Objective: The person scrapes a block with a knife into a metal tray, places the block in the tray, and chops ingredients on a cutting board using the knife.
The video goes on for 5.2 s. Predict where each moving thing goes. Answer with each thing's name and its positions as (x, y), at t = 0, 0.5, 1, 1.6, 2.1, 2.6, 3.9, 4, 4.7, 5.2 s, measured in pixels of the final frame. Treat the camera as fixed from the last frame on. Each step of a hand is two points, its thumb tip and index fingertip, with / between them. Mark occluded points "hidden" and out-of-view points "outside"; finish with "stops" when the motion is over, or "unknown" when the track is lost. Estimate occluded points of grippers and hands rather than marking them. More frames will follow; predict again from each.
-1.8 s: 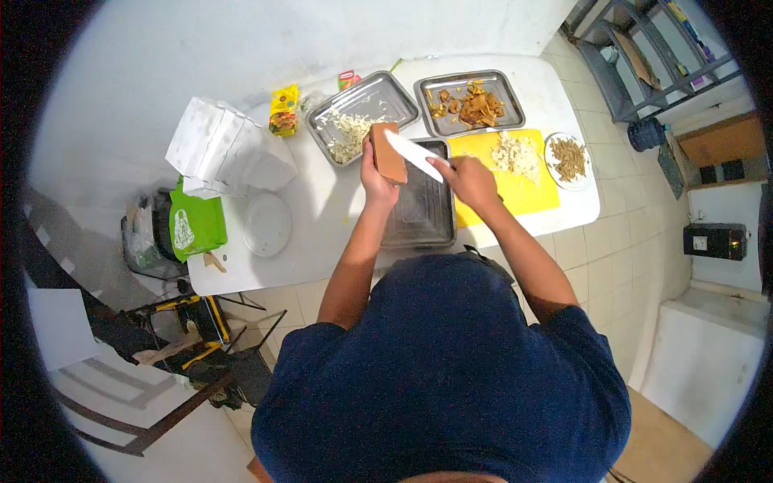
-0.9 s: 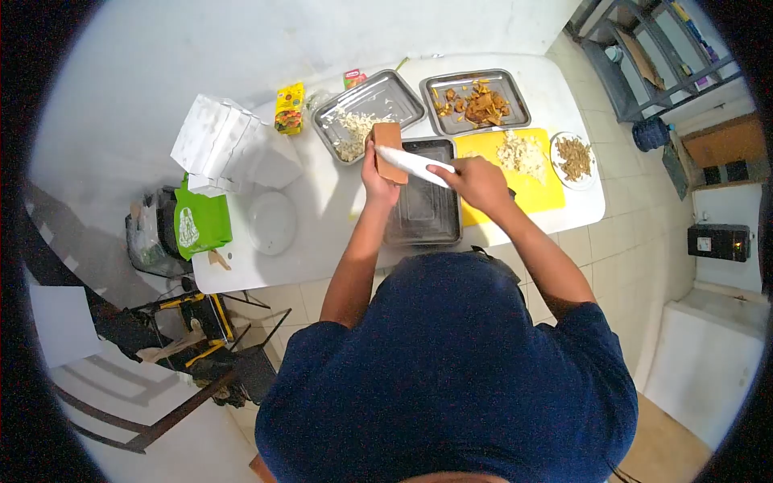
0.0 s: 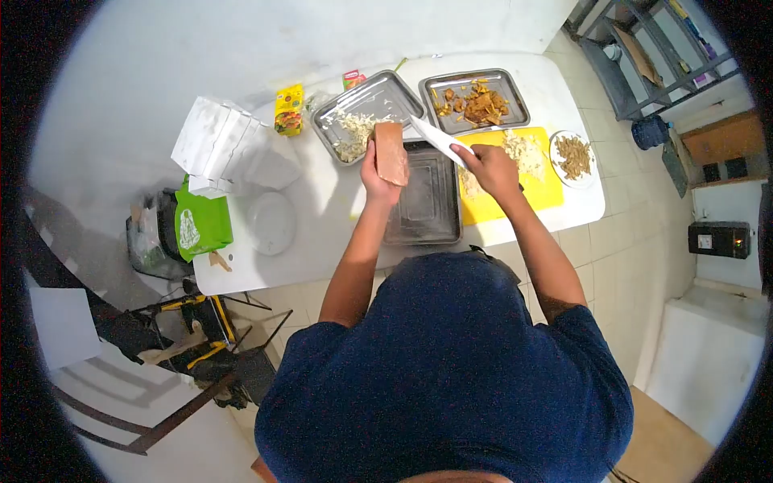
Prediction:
orange and gray sharpening stone block: (390, 153) (394, 153) (395, 159) (403, 158) (397, 182) (400, 184) (400, 173) (399, 169) (395, 156) (392, 153)
kitchen knife with black handle: (460, 152) (437, 178) (457, 153) (447, 179) (470, 184) (485, 185) (445, 170) (441, 179) (438, 172) (447, 144)
left hand: (367, 143)/(388, 133) (370, 142)/(389, 134) (372, 150)/(393, 142) (376, 144)/(391, 133) (408, 186)/(401, 176) (413, 193)/(408, 171) (383, 161)/(395, 148) (381, 160)/(392, 146) (375, 151)/(387, 135) (372, 147)/(388, 133)
right hand: (451, 151)/(470, 168) (432, 176)/(453, 184) (450, 153)/(472, 171) (443, 177)/(465, 189) (469, 183)/(481, 202) (482, 183)/(493, 202) (440, 166)/(460, 181) (435, 176)/(458, 187) (433, 168)/(457, 180) (440, 141)/(463, 159)

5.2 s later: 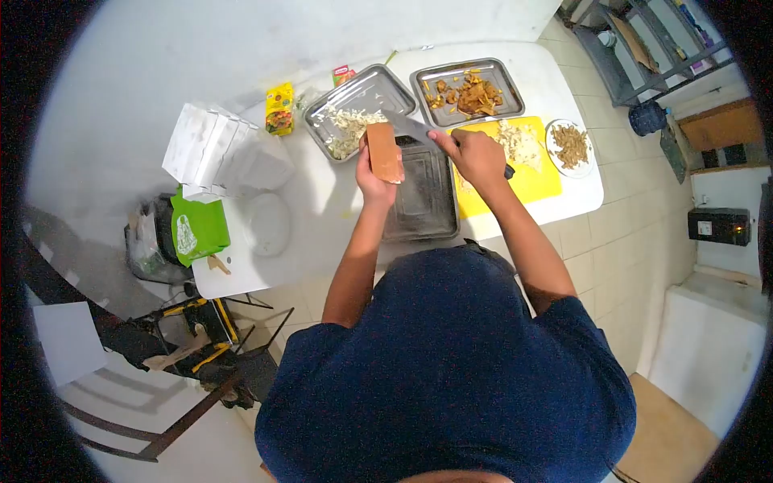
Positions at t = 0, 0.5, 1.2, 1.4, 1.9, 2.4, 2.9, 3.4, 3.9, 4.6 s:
kitchen knife with black handle: (438, 139) (431, 161) (436, 157) (432, 169) (446, 149) (433, 168) (450, 146) (443, 156) (454, 139) (454, 140)
right hand: (431, 137)/(456, 153) (424, 161)/(450, 171) (432, 155)/(454, 166) (427, 169)/(450, 175) (438, 152)/(459, 162) (428, 168)/(452, 175) (445, 144)/(468, 161) (439, 154)/(462, 170) (450, 136)/(471, 155) (450, 137)/(470, 156)

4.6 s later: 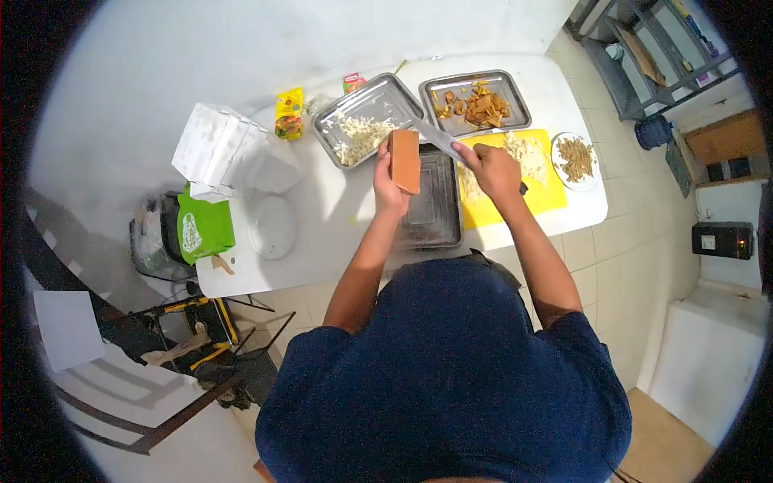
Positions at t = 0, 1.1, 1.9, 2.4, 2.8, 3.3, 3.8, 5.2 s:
kitchen knife with black handle: (460, 151) (456, 151) (447, 168) (447, 156) (441, 166) (455, 154) (448, 164) (464, 159)
left hand: (384, 152)/(394, 133) (379, 156)/(387, 135) (373, 148)/(381, 129) (375, 147)/(385, 128) (371, 142)/(382, 122) (379, 146)/(388, 127) (375, 143)/(381, 125) (379, 148)/(393, 130)
right hand: (456, 148)/(475, 167) (451, 150)/(474, 167) (440, 168)/(466, 178) (443, 155)/(465, 168) (435, 161)/(460, 175) (449, 150)/(471, 167) (441, 160)/(464, 173) (458, 157)/(480, 174)

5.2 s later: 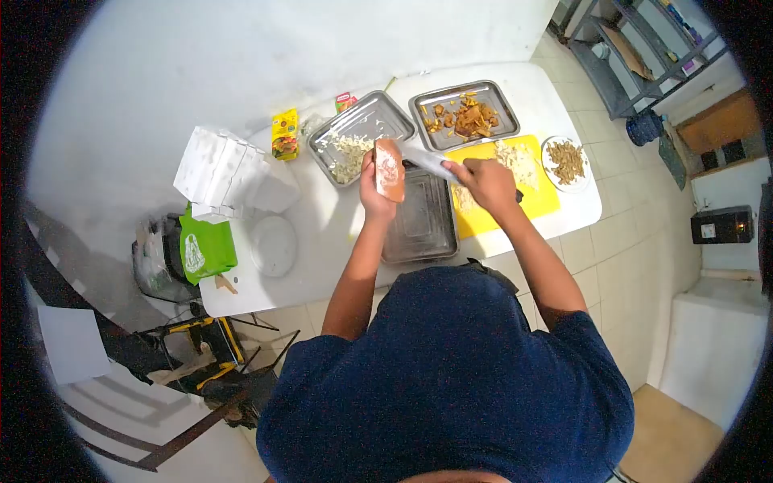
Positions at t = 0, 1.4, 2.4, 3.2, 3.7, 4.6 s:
kitchen knife with black handle: (452, 169) (442, 185) (455, 164) (441, 180) (450, 160) (444, 173)
right hand: (446, 167)/(469, 183) (439, 179)/(464, 193) (449, 161)/(470, 180) (436, 180)/(462, 188) (443, 159)/(467, 173) (437, 172)/(463, 181)

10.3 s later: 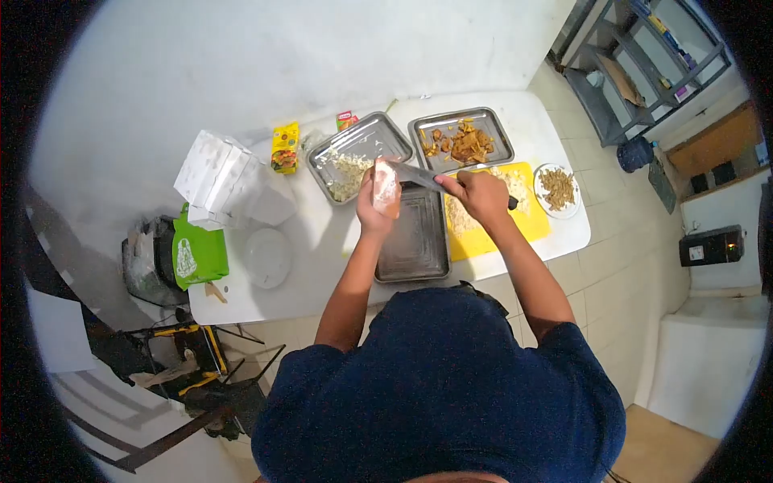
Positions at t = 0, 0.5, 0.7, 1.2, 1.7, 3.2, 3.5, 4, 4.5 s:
orange and gray sharpening stone block: (386, 187) (392, 183) (390, 183) (397, 179) (392, 180) (389, 187) (390, 184) (379, 181) (388, 172)
kitchen knife with black handle: (444, 184) (435, 195) (442, 186) (452, 182) (436, 197) (467, 174) (452, 183) (449, 207) (449, 209)
right hand: (438, 182)/(464, 194) (430, 194)/(456, 202) (438, 185)/(463, 197) (444, 180)/(467, 193) (433, 195)/(458, 204) (462, 171)/(479, 186) (454, 192)/(452, 179) (464, 225)/(447, 204) (462, 231)/(448, 208)

